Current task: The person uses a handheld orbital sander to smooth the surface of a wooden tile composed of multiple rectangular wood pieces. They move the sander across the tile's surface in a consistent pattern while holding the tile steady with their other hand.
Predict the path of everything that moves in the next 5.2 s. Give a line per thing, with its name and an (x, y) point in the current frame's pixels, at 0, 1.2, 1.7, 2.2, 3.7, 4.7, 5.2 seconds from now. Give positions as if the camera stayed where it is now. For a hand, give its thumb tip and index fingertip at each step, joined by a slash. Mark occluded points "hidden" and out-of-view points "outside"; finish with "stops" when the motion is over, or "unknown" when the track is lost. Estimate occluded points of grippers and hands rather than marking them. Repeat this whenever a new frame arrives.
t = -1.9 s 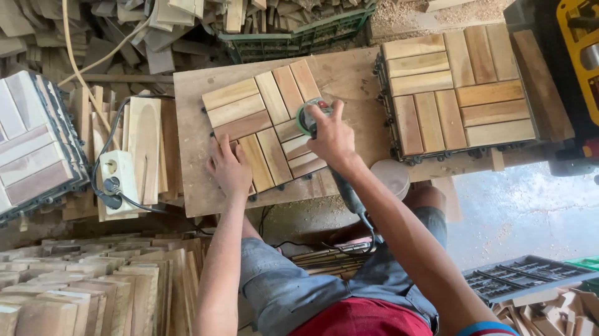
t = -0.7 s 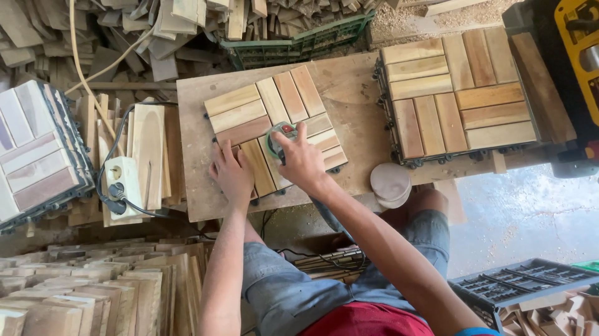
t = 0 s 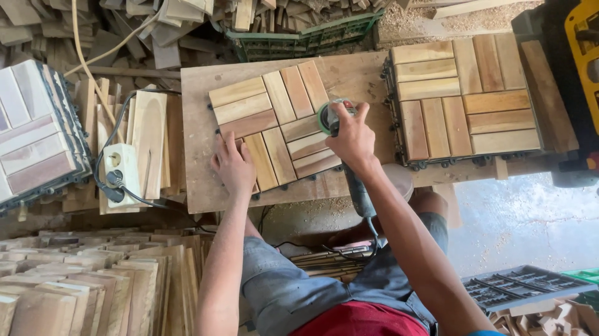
handheld power sander with green pad: (343, 136) (341, 135) (308, 143) (327, 139) (338, 143) (339, 139) (302, 150)
right hand: (335, 141)/(334, 109) (332, 139)/(332, 106) (301, 154)/(294, 120) (320, 144)/(317, 112) (328, 149)/(327, 116) (332, 145)/(329, 112) (294, 159)/(285, 126)

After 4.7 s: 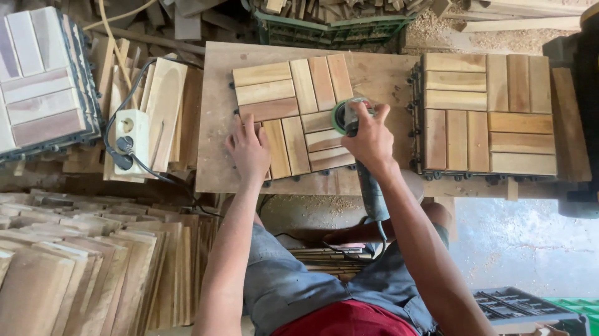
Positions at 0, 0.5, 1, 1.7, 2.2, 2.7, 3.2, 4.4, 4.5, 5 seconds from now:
handheld power sander with green pad: (359, 136) (321, 142) (366, 134) (319, 137) (352, 133) (371, 133) (383, 163) (379, 158) (380, 155) (341, 161)
right hand: (351, 142)/(353, 108) (312, 150)/(308, 116) (357, 137)/(362, 104) (312, 144)/(307, 109) (342, 137)/(343, 103) (360, 136)/(366, 101) (371, 164)/(379, 130) (367, 160)/(372, 128) (369, 157)/(375, 125) (333, 171)/(330, 138)

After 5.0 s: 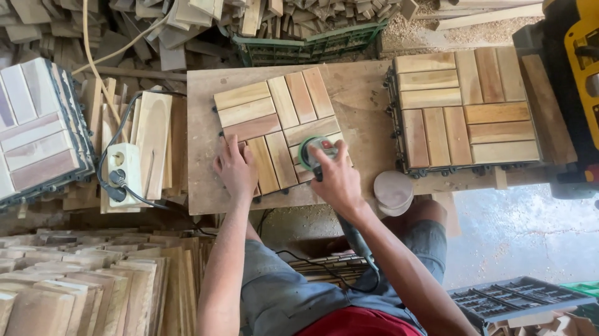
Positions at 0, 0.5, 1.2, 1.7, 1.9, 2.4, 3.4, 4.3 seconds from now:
handheld power sander with green pad: (325, 171) (350, 174) (316, 189) (370, 176) (354, 180) (333, 186) (319, 185) (319, 184)
right hand: (318, 181)/(312, 150) (342, 182)/(340, 151) (310, 203)/(297, 169) (359, 184)/(362, 150) (346, 189)/(346, 156) (325, 197)/(318, 166) (317, 200)/(306, 166) (314, 198)/(305, 165)

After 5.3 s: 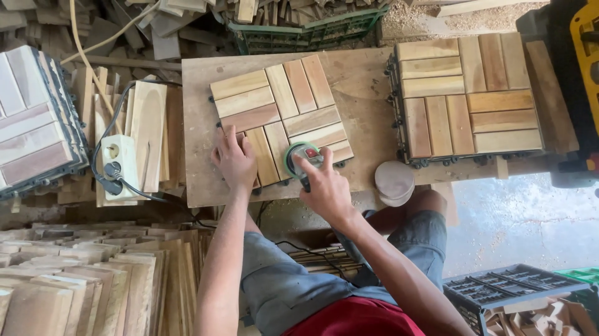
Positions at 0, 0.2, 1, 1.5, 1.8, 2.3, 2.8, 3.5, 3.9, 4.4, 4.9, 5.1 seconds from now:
handheld power sander with green pad: (313, 177) (321, 175) (388, 164) (412, 167) (418, 169) (373, 176) (342, 182) (357, 163) (360, 160) (373, 156) (357, 154) (384, 148)
square slatted wooden tile: (282, 120) (282, 120) (281, 123) (281, 123) (282, 126) (267, 154) (269, 149) (307, 109) (309, 108) (308, 106) (309, 101) (310, 101)
left hand: (245, 139)/(233, 128) (246, 139)/(234, 127) (305, 157)/(289, 135) (354, 143)/(336, 110) (357, 152)/(343, 117) (291, 227)/(308, 197) (264, 170)/(214, 163) (286, 120)/(252, 103) (281, 117)/(255, 104) (286, 130)/(264, 114) (275, 123)/(258, 108) (275, 123)/(259, 109)
right hand: (308, 193)/(297, 159) (316, 188)/(307, 154) (377, 170)/(387, 134) (395, 175)/(416, 137) (404, 175)/(423, 137) (360, 187)/(366, 147) (333, 195)/(329, 158) (347, 174)/(347, 141) (351, 169)/(348, 135) (360, 162)/(362, 128) (346, 162)/(345, 129) (373, 153)/(376, 120)

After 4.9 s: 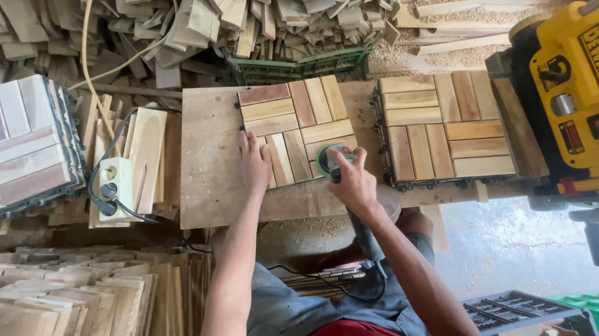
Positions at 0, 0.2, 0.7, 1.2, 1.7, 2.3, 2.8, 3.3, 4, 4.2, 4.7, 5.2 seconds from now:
handheld power sander with green pad: (343, 178) (369, 173) (329, 182) (373, 174) (328, 183) (376, 178) (330, 185) (375, 177) (329, 184) (340, 183) (369, 176) (332, 184)
right hand: (333, 185)/(332, 154) (358, 177)/(361, 147) (321, 193)/(317, 162) (364, 178)/(368, 147) (320, 194)/(316, 162) (366, 181)/(371, 150) (321, 195)/(317, 162) (365, 182)/(368, 150) (321, 194)/(316, 162) (333, 191)/(328, 159) (359, 182)/(362, 149) (324, 194)/(319, 163)

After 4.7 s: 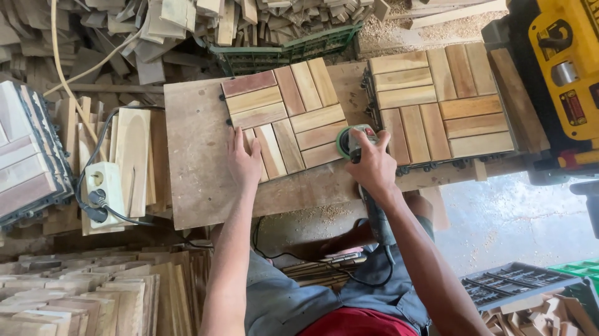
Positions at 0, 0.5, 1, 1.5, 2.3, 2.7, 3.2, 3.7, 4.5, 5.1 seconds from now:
handheld power sander with green pad: (363, 161) (325, 171) (358, 162) (332, 163) (343, 154) (360, 147) (316, 153) (349, 147) (316, 152) (352, 147)
right hand: (353, 167)/(354, 133) (318, 183)/(310, 150) (349, 168)/(349, 134) (323, 172)/(318, 140) (336, 161)/(332, 127) (352, 153)/(354, 118) (307, 163)/(300, 130) (340, 153)/(339, 119) (309, 162)/(301, 129) (342, 153)/(342, 120)

